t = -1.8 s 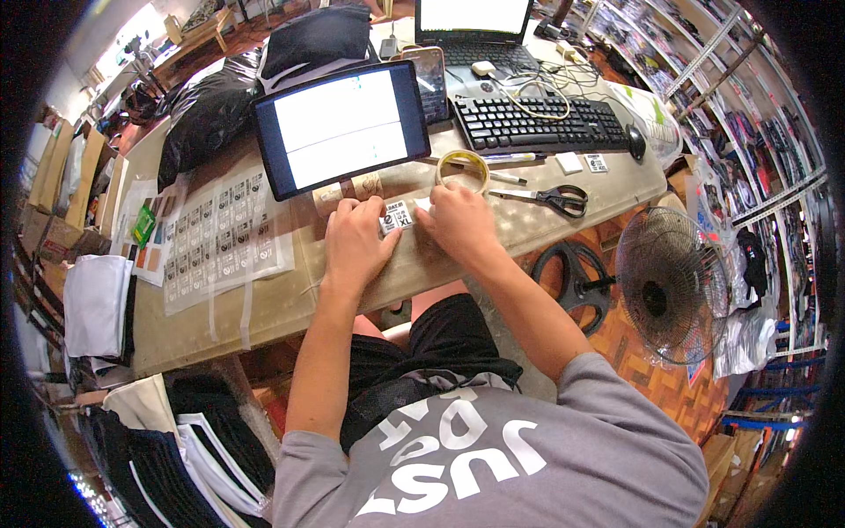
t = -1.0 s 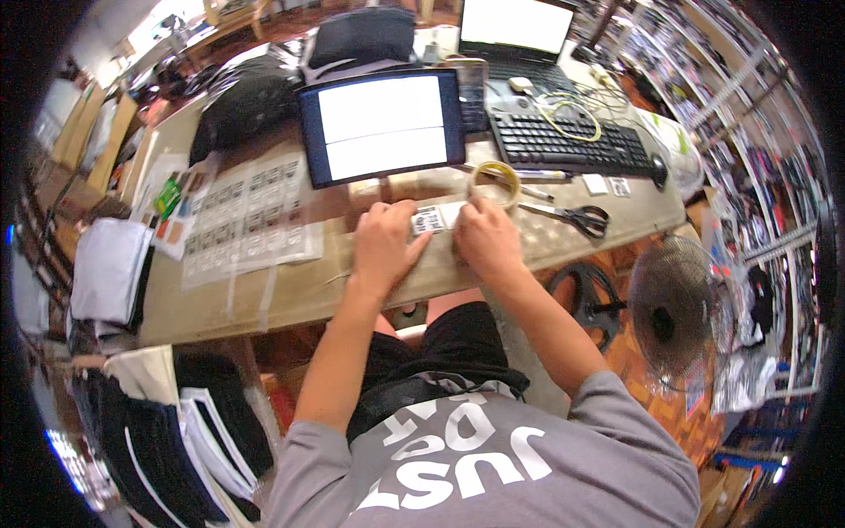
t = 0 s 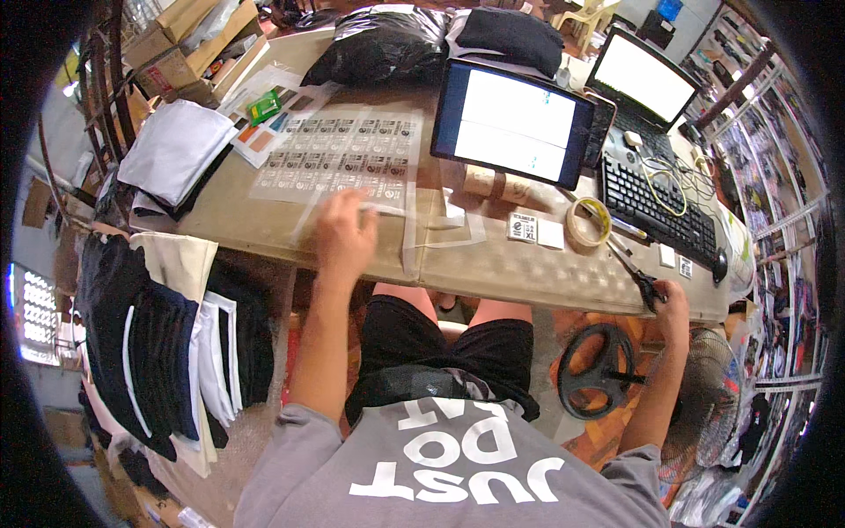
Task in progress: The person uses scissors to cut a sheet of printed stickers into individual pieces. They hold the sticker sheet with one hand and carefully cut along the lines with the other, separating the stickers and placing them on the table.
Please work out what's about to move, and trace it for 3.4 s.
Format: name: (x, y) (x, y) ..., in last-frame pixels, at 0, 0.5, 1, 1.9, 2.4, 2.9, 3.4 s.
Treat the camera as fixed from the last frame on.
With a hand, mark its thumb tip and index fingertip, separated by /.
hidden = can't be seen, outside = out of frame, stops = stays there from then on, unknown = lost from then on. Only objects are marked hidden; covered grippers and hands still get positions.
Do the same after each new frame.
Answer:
black-handled scissors: (638, 277) (655, 287) (681, 307) (649, 295) (644, 302) (494, 336) (476, 334)
translucent printed sticker sheet: (341, 158) (341, 158) (341, 158) (300, 161) (284, 114) (342, 214) (342, 212)
translucent film strip: (312, 218) (369, 229) (369, 229) (369, 229) (369, 229) hidden hidden
translucent film strip: hidden hidden (403, 177) (403, 155) stops
left hand: (372, 210)/(363, 193) (307, 213)/(302, 208) (429, 210)/(422, 204) (306, 194)/(290, 183) (257, 164)/(252, 177) (391, 283)/(397, 238) (393, 267)/(400, 236)
right hand: (658, 300)/(659, 284) (669, 318)/(675, 306) (668, 337)/(674, 324) (624, 319)/(626, 320) (619, 331)/(615, 331) (483, 379)/(491, 381) (478, 366)/(477, 375)

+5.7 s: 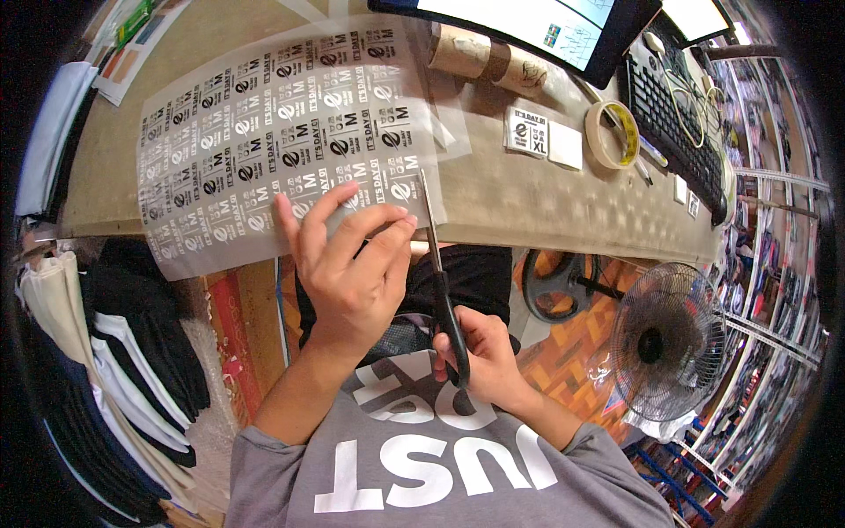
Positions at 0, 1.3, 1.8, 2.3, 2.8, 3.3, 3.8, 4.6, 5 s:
black-handled scissors: (440, 277) (437, 207) (431, 171) (426, 130) (422, 96) (371, 95) (411, 135) (422, 265) (407, 257)
translucent printed sticker sheet: (280, 148) (286, 145) (286, 143) (285, 139) (278, 150) (203, 106) (181, 147) (200, 128) (195, 121)
left hand: (398, 240)/(408, 230) (403, 251)/(408, 244) (401, 261)/(409, 249) (403, 266)/(408, 259) (393, 282)/(395, 280) (205, 244)/(204, 240) (251, 297)/(218, 237) (265, 181)/(251, 150) (254, 163)/(246, 148)
right hand: (427, 339)/(442, 350) (424, 269)/(436, 299) (419, 233)/(425, 269) (412, 185)/(421, 234) (409, 143)/(421, 197) (365, 155)/(395, 189) (409, 210)/(427, 231) (434, 330)/(437, 328) (421, 323)/(428, 324)

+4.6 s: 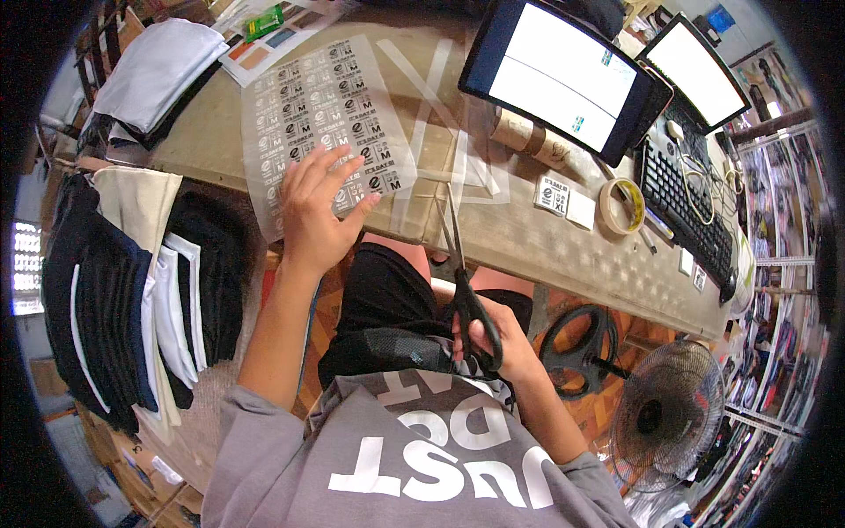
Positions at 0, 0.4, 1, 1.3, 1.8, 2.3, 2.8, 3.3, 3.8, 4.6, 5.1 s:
black-handled scissors: (461, 275) (451, 266) (445, 250) (443, 246) (444, 245) (444, 246) (446, 249) (441, 224) (438, 191) (427, 143) (422, 121)
translucent printed sticker sheet: (323, 132) (319, 126) (346, 135) (348, 140) (351, 145) (352, 145) (355, 146) (352, 144) (351, 140) stops
left hand: (360, 187)/(355, 162) (355, 172)/(350, 160) (405, 217)/(401, 190) (404, 212)/(408, 205) (408, 218)/(412, 210) (410, 218)/(413, 211) (409, 220)/(413, 215) (410, 219)/(413, 217) (411, 225)/(411, 221) (407, 230)/(407, 225) (409, 232)/(408, 227)
right hand: (460, 322)/(460, 331) (451, 314)/(454, 324) (441, 293)/(445, 312) (438, 290)/(442, 308) (437, 291)/(441, 306) (437, 290)/(442, 310) (436, 295)/(444, 316) (434, 263)/(436, 287) (432, 231)/(434, 257) (423, 173)/(425, 210) (418, 144)/(420, 182)

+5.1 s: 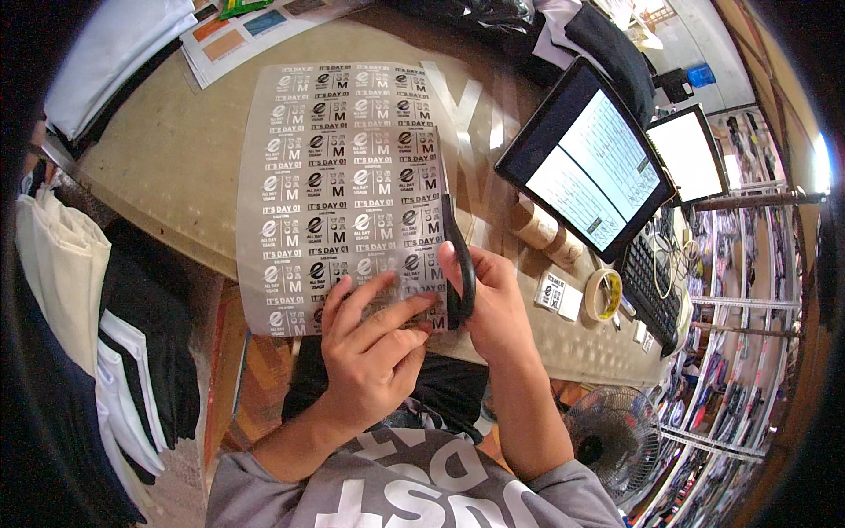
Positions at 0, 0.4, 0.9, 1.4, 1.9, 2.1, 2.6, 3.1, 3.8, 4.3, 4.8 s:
black-handled scissors: (448, 205) (447, 174) (446, 139) (453, 102) (611, 265) (582, 312) (482, 371) (472, 366) (459, 363) stops
translucent printed sticker sheet: (346, 195) (346, 194) (347, 189) (345, 192) (248, 165) (244, 172) (296, 169) (371, 241) stops
left hand: (415, 337)/(417, 336) (420, 337)/(419, 339) (417, 342)/(418, 344) (393, 344)/(389, 351) (189, 314)/(180, 272) (335, 172)/(330, 123) (384, 195)/(392, 171) (435, 334)/(454, 304) (442, 325)/(454, 323) (446, 332)/(457, 332) (447, 331)/(454, 332)
right hand: (444, 240)/(430, 276) (443, 203)/(425, 238) (440, 161)/(426, 205) (438, 121)/(435, 165) (595, 312)/(575, 326) (567, 361)/(550, 368) (471, 417)/(470, 424) (475, 406)/(456, 417) (447, 410)/(446, 415) stops

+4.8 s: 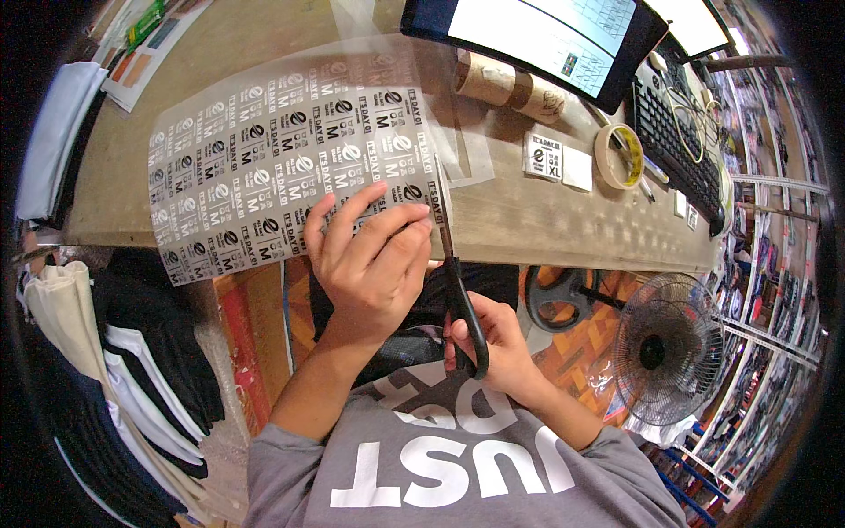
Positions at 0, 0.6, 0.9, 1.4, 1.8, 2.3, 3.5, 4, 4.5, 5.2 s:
black-handled scissors: (453, 265) (453, 265) (450, 238) (449, 197) (445, 159) (434, 105) (487, 271) (467, 289) (487, 253) (492, 277)
translucent printed sticker sheet: (293, 161) (291, 161) (288, 161) (285, 156) (285, 156) (277, 155) (174, 158) (181, 180) (185, 158) (258, 124)
left hand: (417, 233)/(421, 230) (419, 234)/(421, 234) (417, 237)/(418, 237) (419, 243)/(417, 242) (418, 251)/(418, 247) (399, 252)/(398, 250) (245, 171)/(239, 158) (324, 223)/(297, 196) (292, 177)/(283, 162) (393, 201)/(404, 158)
right hand: (441, 326)/(453, 337) (443, 322)/(455, 340) (442, 297)/(455, 320) (440, 256)/(446, 283) (438, 211)/(438, 247) (430, 143)/(440, 193) (488, 322)/(488, 324) (466, 338)/(475, 344) (496, 304)/(492, 303) (496, 327)/(490, 323)

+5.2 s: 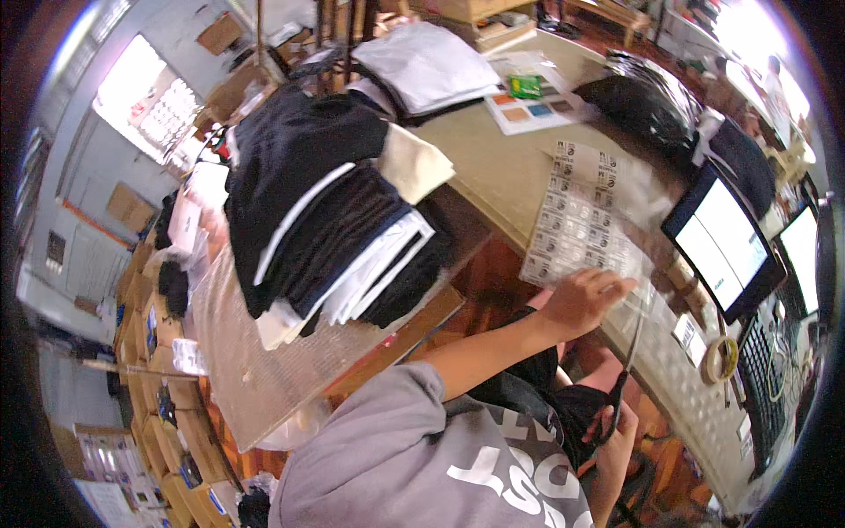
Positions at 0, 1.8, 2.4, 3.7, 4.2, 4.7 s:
black-handled scissors: (623, 376) (605, 352) (608, 350) (618, 324) (628, 301) (634, 277)
left hand: (613, 298)/(633, 279) (606, 310)/(608, 309) (606, 311)/(610, 309) (609, 312)/(607, 311) stops
right hand: (609, 404)/(599, 411) (585, 372)/(585, 390) (588, 371)/(585, 389) (601, 346)/(597, 367) (614, 321)/(604, 341) (621, 298)/(611, 321)

